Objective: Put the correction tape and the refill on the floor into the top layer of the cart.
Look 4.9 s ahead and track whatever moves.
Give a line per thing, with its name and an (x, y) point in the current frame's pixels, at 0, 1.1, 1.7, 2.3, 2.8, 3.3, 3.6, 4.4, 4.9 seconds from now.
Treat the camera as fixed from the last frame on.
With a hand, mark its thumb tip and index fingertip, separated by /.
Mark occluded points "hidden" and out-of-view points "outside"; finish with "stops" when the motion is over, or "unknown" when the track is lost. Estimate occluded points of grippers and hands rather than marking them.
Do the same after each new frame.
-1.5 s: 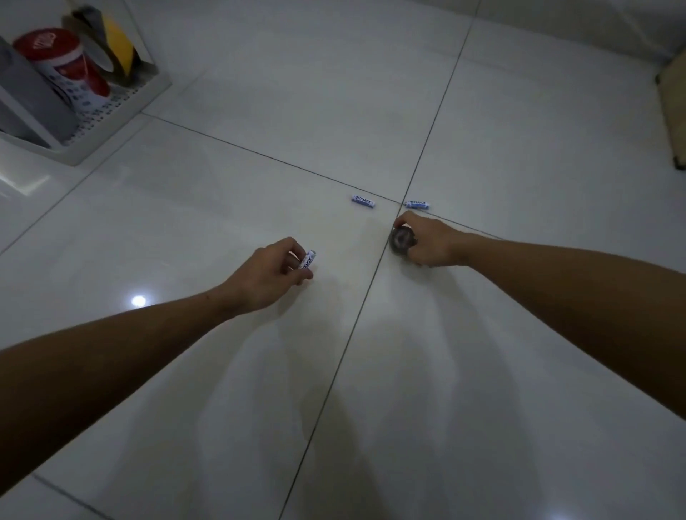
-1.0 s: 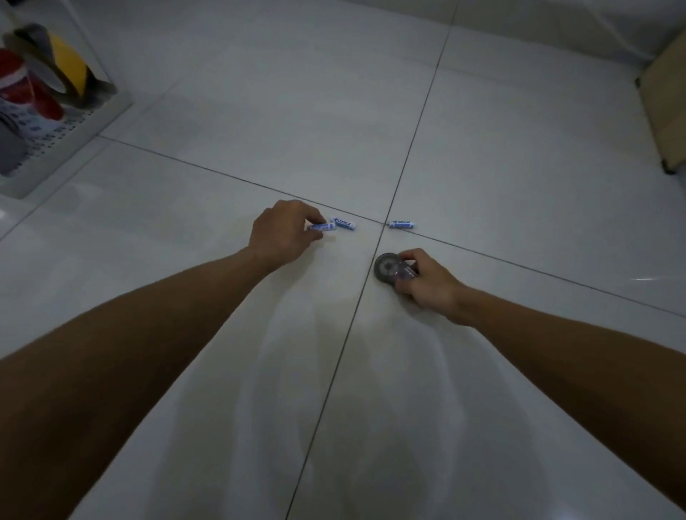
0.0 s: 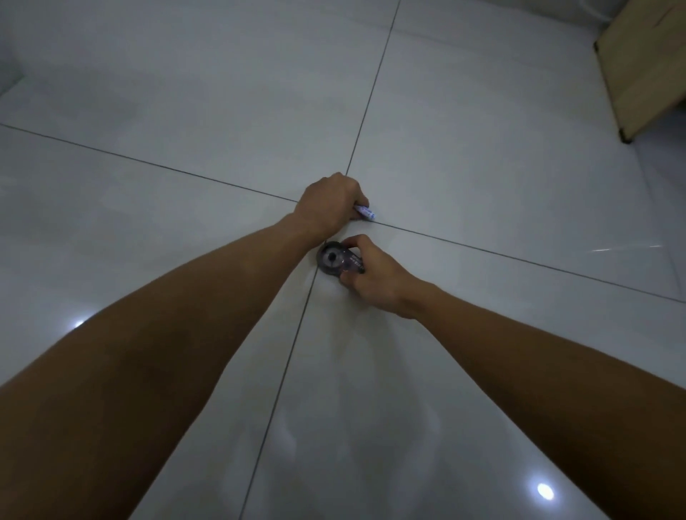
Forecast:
small blue and white refill: (364, 212) outside hidden hidden hidden hidden hidden hidden hidden
left hand: (365, 215)/(360, 211) outside unknown
right hand: (343, 272)/(342, 244) outside unknown

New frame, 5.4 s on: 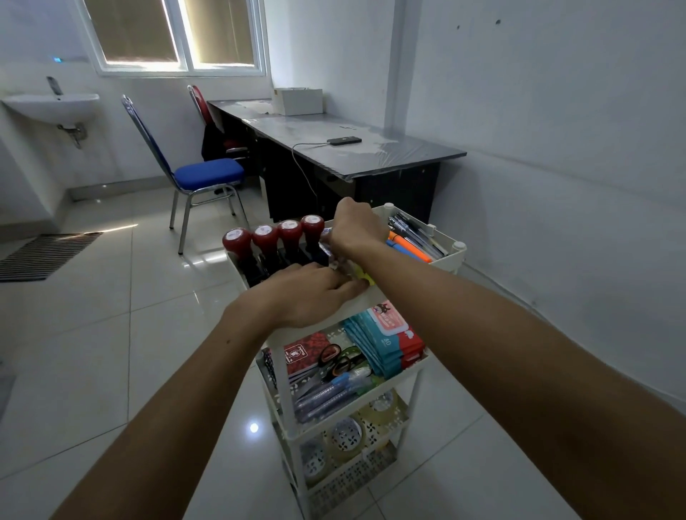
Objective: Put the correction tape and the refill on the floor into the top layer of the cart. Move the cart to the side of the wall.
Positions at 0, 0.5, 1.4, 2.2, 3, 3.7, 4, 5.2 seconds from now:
left hand: (365, 278)/(358, 288) (378, 269)/(358, 288) (377, 264)/(360, 281) (373, 262)/(355, 282) (378, 262)/(366, 277) (417, 302)/(405, 288) (437, 507)/(420, 474) (314, 513)/(284, 469)
right hand: (331, 230)/(339, 221) (322, 232)/(348, 231) (340, 250)/(344, 248) (366, 239)/(365, 240) (397, 239)/(368, 240) (507, 341)/(482, 318) (573, 504)/(547, 459) (524, 463)/(515, 419)

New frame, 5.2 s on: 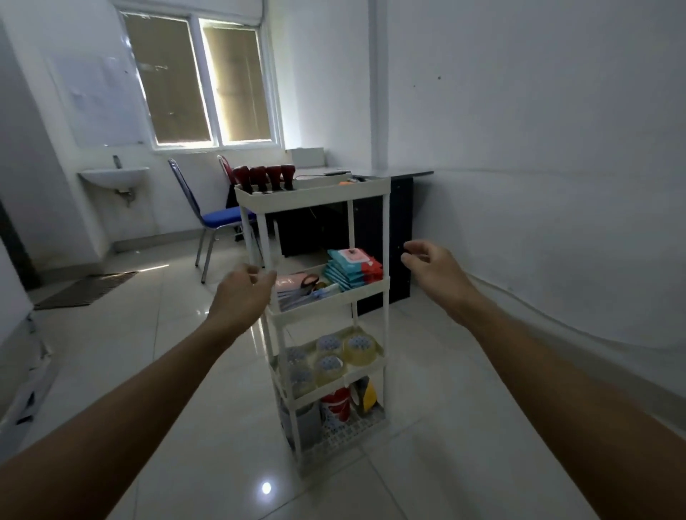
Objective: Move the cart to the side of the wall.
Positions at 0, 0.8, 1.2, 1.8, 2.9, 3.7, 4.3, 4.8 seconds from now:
white four-tier cart: (325, 311) (322, 305) (326, 304) (315, 303) (325, 336) (326, 340) (325, 327) (345, 318)
left hand: (274, 269)/(261, 266) (267, 235)/(260, 237) (270, 233)/(268, 238) (288, 352)/(292, 358) (300, 423)/(298, 422) (316, 408)/(283, 403) (291, 374)/(292, 383) (305, 356)/(306, 362)
right hand: (403, 252)/(405, 242) (382, 203)/(377, 212) (383, 202)/(379, 212) (374, 319)/(376, 324) (383, 383)/(384, 386) (377, 386)/(383, 373) (377, 341)/(373, 349) (394, 338)/(389, 341)

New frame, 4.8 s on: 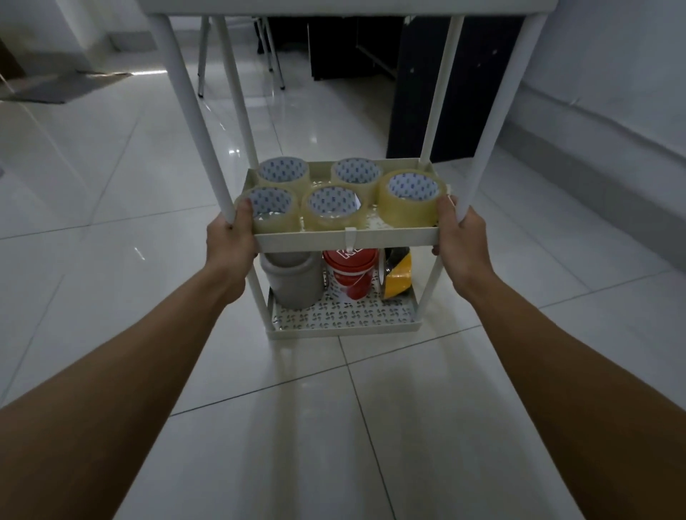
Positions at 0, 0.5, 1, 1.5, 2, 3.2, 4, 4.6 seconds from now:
white four-tier cart: (345, 129) (438, 105) (490, 104) (546, 86) (563, 60) outside outside outside
left hand: (243, 192)/(254, 207) (329, 173)/(333, 189) (384, 156)/(381, 170) (436, 140)/(433, 156) (451, 122)/(450, 145) (568, 123)/(571, 132) (651, 128)/(643, 148) (676, 125)/(672, 142)
right hand: (446, 193)/(432, 200) (529, 194)/(511, 203) (577, 186)/(561, 200) (619, 175)/(601, 184) (620, 160)/(605, 167) outside outside outside

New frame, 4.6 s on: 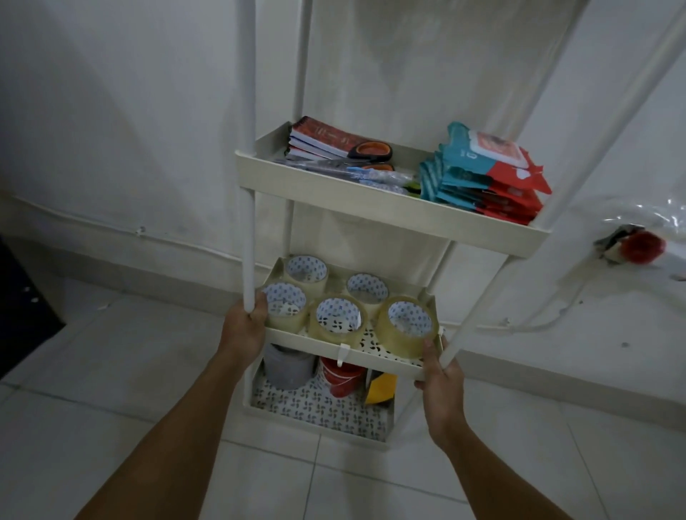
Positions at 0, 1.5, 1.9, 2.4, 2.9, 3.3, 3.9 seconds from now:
left hand: (262, 291)/(270, 300) (258, 299)/(262, 313) (284, 311)/(261, 318) (276, 325)/(255, 296) unknown
right hand: (430, 337)/(426, 327) (427, 341)/(422, 335) (422, 352)/(423, 344) (459, 338)/(487, 322) outside unknown

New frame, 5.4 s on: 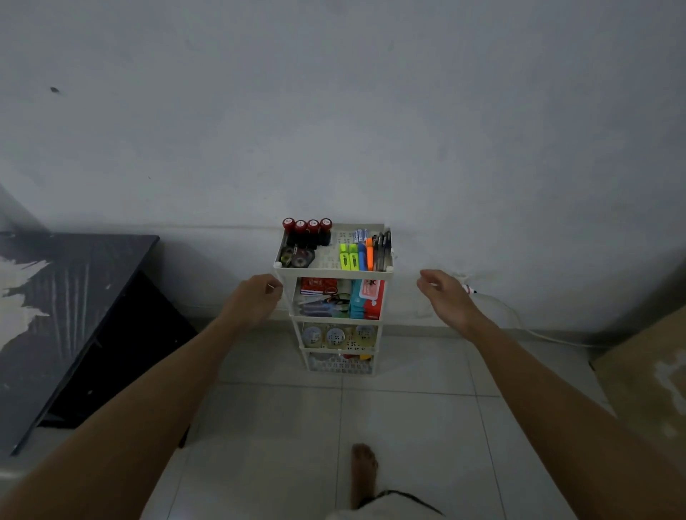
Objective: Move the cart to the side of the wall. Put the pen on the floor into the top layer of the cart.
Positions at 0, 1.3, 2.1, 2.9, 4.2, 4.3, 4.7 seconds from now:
left hand: (280, 285)/(281, 289) (297, 288)/(295, 267) (308, 284)/(303, 265) (361, 349)/(332, 320) outside outside outside
right hand: (420, 281)/(420, 273) (386, 297)/(387, 283) (386, 276)/(387, 268) (474, 318)/(469, 293) outside outside outside

